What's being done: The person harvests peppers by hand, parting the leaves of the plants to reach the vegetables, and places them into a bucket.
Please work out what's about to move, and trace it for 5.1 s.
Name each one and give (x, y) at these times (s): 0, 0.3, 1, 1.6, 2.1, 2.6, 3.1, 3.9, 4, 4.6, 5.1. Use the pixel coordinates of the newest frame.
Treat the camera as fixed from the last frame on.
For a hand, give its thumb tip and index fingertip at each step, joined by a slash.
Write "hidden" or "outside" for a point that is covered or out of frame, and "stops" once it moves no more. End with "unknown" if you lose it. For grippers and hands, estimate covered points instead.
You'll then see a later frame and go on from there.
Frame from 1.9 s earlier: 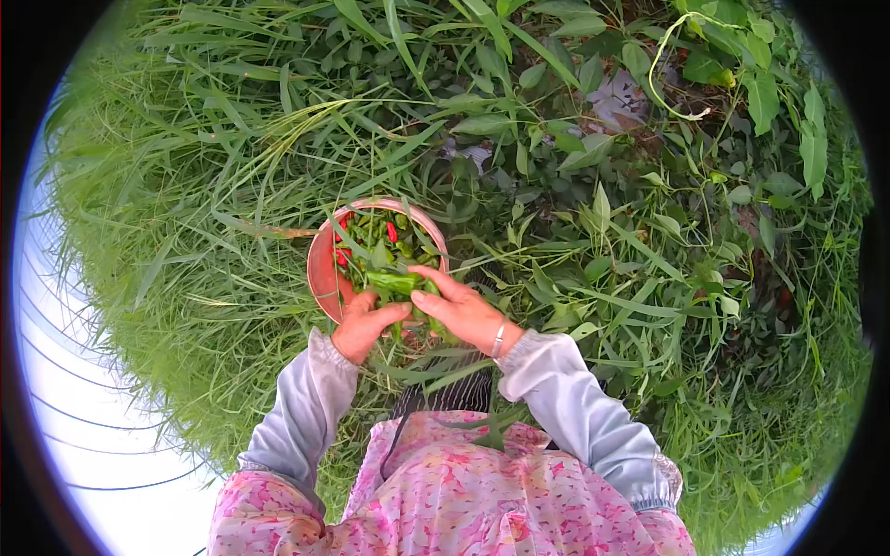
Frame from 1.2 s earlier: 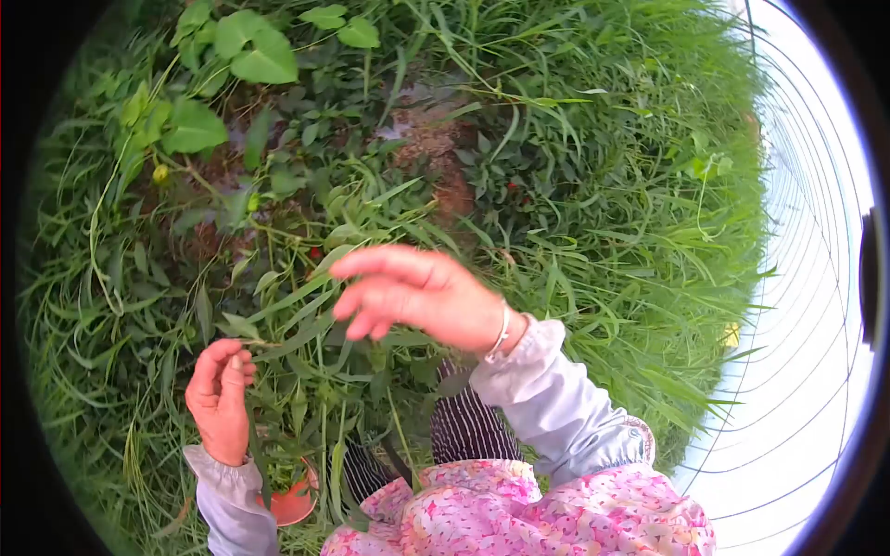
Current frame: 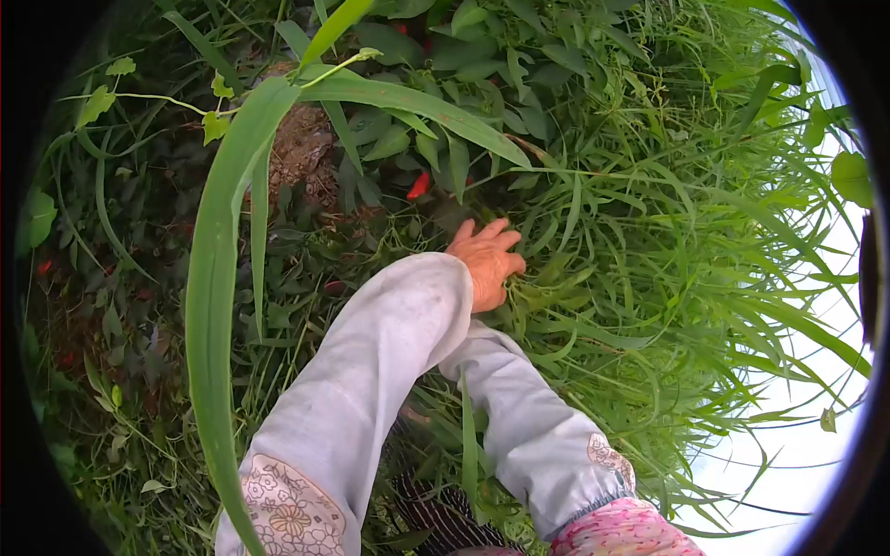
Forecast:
bunch of mostly green peppers: hidden (459, 230) (455, 240) (468, 255) (482, 267) (438, 258) (441, 265) (437, 275) (436, 276) (434, 283) (444, 219)
leafy pepper plant branch: hidden (373, 222) (373, 222) (373, 222) (385, 226) (366, 208) (365, 218) (361, 228) (361, 224) (354, 216) (364, 203)
left hand: (496, 290)/(515, 266) (416, 317)/(426, 310) (413, 312)/(416, 306) (400, 300)/(415, 288) (379, 239)/(374, 244) (353, 202)/(355, 203) (351, 216)/(355, 216) (362, 234)/(364, 239) (358, 228)/(360, 235) (348, 223)/(350, 228) (361, 225)/(365, 236)
right hand: (403, 292)/(408, 271) (426, 376)/(412, 361) (454, 221)/(453, 224) (484, 235)/(483, 239) (491, 247)/(488, 239) (436, 237)/(431, 237) (443, 246)/(441, 244) (415, 215)/(411, 224) (423, 210)/(421, 211) (442, 256)/(438, 256) (454, 193)/(446, 193)

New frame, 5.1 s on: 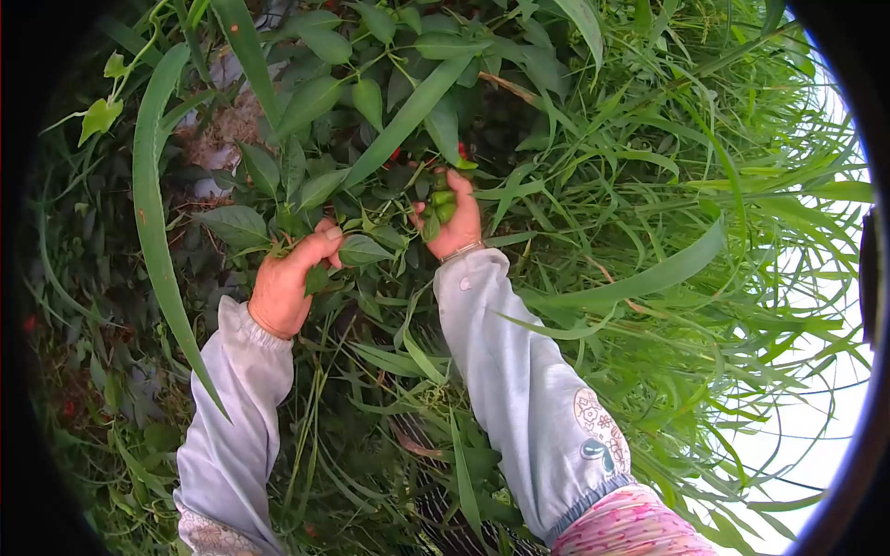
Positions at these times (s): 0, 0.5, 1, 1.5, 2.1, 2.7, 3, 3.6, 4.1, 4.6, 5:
bunch of mostly green peppers: (441, 203) (445, 215) (458, 241) (456, 213) (457, 214) (446, 219) (456, 216) (468, 233) (476, 246) (506, 255) (414, 256)
leafy pepper plant branch: (295, 229) (311, 236) (325, 238) (319, 249) (316, 249) (319, 248) (320, 242) (254, 202) (280, 225) (314, 208) hidden
left hand: (328, 234)/(338, 245) (335, 247)/(342, 252) (354, 251)/(359, 255) (349, 265)/(354, 263) (347, 262)/(349, 257) (347, 261)/(350, 256) (342, 254)/(349, 251) (279, 210)/(289, 209) (311, 240)/(317, 240) (395, 335)/(402, 324) (406, 328)/(435, 307)
right hand: (451, 170)/(441, 171) (454, 189)/(447, 181) (475, 218)/(474, 214) (474, 193)/(467, 188) (427, 220)/(428, 197) (417, 228)/(429, 215) (423, 242)/(429, 231) (466, 217)/(475, 182) (451, 225)/(454, 208) (487, 226)/(485, 203) (401, 280)/(397, 249)

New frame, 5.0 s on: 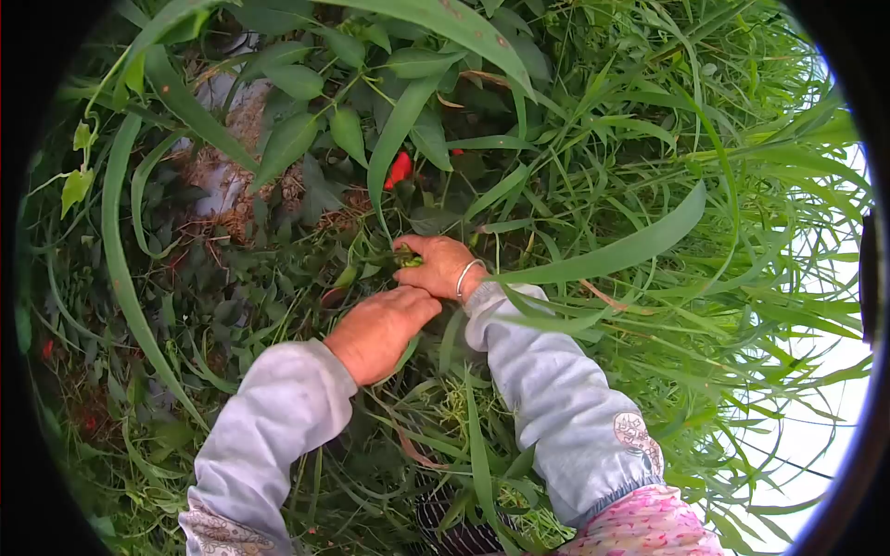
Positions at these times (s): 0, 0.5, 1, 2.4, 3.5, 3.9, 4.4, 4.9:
bunch of mostly green peppers: (410, 259) (407, 262) (420, 265) (415, 270) (474, 263) (484, 256) (477, 261) (471, 266)
bunch of mostly red peppers: (399, 170) hidden hidden hidden (387, 226) (390, 263) (395, 309) hidden
left hand: (404, 330)/(431, 308) (395, 185)/(393, 177) (406, 194)/(407, 170) (380, 208)/(386, 198) (391, 230)/(393, 223) (414, 229)/(412, 219) (406, 307)/(398, 293) (407, 199)/(408, 191)
right hand: (399, 283)/(394, 253) (398, 279)/(396, 250) (396, 281)/(400, 257) (399, 288)/(397, 264) (478, 276)/(458, 245) (486, 277)/(465, 245) (481, 279)/(460, 249) (471, 280)/(452, 253)

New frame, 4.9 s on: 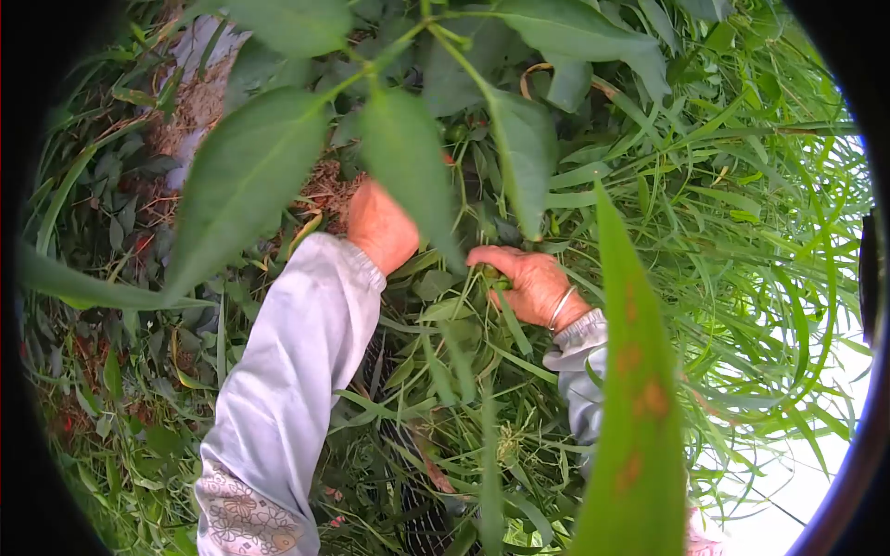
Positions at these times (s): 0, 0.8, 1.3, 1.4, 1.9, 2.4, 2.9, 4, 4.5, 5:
bunch of mostly green peppers: (495, 279) (489, 276) (485, 276) (488, 277) (484, 281) (488, 291) (491, 300) (550, 209) (527, 210) (496, 226)
bunch of mostly red peppers: hidden hidden hidden hidden hidden (433, 174) hidden (396, 147) (405, 152) (406, 151)
left hand: (429, 189)/(431, 178) (443, 181)/(442, 162) (428, 163)/(416, 160) (461, 142)/(445, 124) (464, 176)/(458, 151) (454, 196)/(445, 176) (482, 207)/(486, 190) (406, 202)/(439, 175) (419, 201)/(454, 178) (423, 200)/(461, 182)
right hand: (491, 294)/(474, 261) (487, 295)/(469, 259) (483, 293)/(468, 258) (483, 294)/(467, 259) (475, 295)/(459, 255) (481, 296)/(468, 257) (483, 305)/(486, 273) (547, 175)/(522, 169) (506, 166)/(492, 164) (511, 188)/(497, 172)

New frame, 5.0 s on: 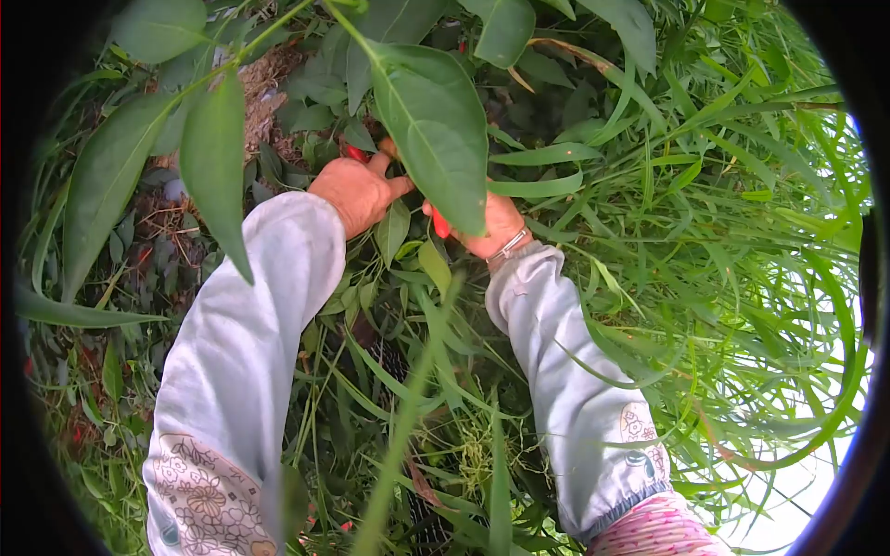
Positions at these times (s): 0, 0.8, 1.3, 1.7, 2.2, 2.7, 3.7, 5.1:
bunch of mostly green peppers: (441, 222) (437, 222) (445, 224) (448, 213) (465, 208) (429, 227) hidden hidden
bunch of mostly red peppers: (355, 153) hidden hidden hidden (318, 158) (375, 271) hidden (239, 337)
left hand: (375, 200)/(413, 179) (366, 154)/(344, 126) (371, 161)/(346, 127) (368, 145)/(348, 123) (342, 142)/(329, 143) (399, 271)/(390, 253) (349, 209)/(340, 186) (244, 337)/(230, 304)
right hand: (451, 180)/(442, 164) (426, 192)/(432, 168) (447, 193)/(452, 173) (438, 191)/(446, 162) (437, 202)/(438, 178) (403, 212)/(408, 167) (356, 237)/(369, 230) (337, 237)/(371, 221)

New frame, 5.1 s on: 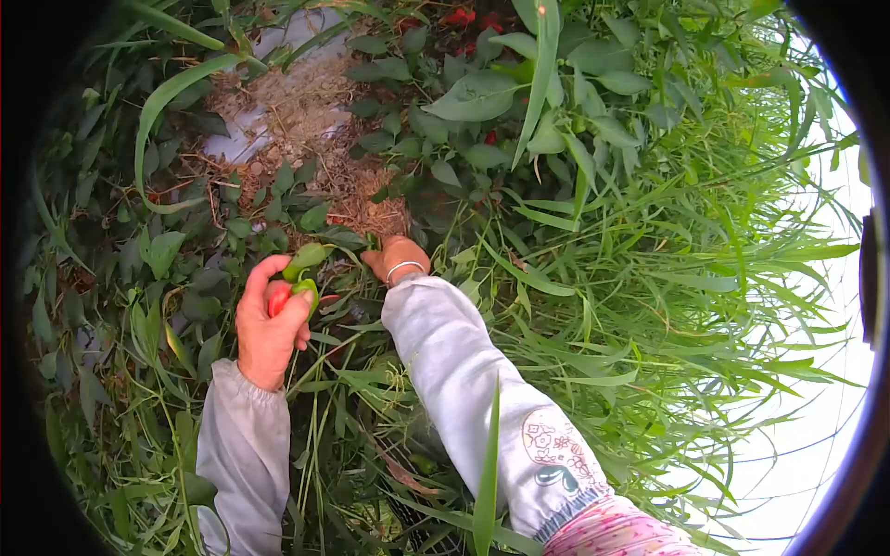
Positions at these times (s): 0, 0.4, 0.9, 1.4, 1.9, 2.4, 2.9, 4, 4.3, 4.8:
bunch of mostly red peppers: (291, 296) (259, 367) hidden outside hidden hidden hidden hidden hidden hidden
small red pepper: hidden hidden hidden hidden hidden hidden hidden (469, 188) (479, 197) (497, 214)
left hand: (304, 294)/(289, 263) (279, 373)/(256, 318) unknown
right hand: (363, 253)/(389, 249) (353, 239)/(372, 197) unknown

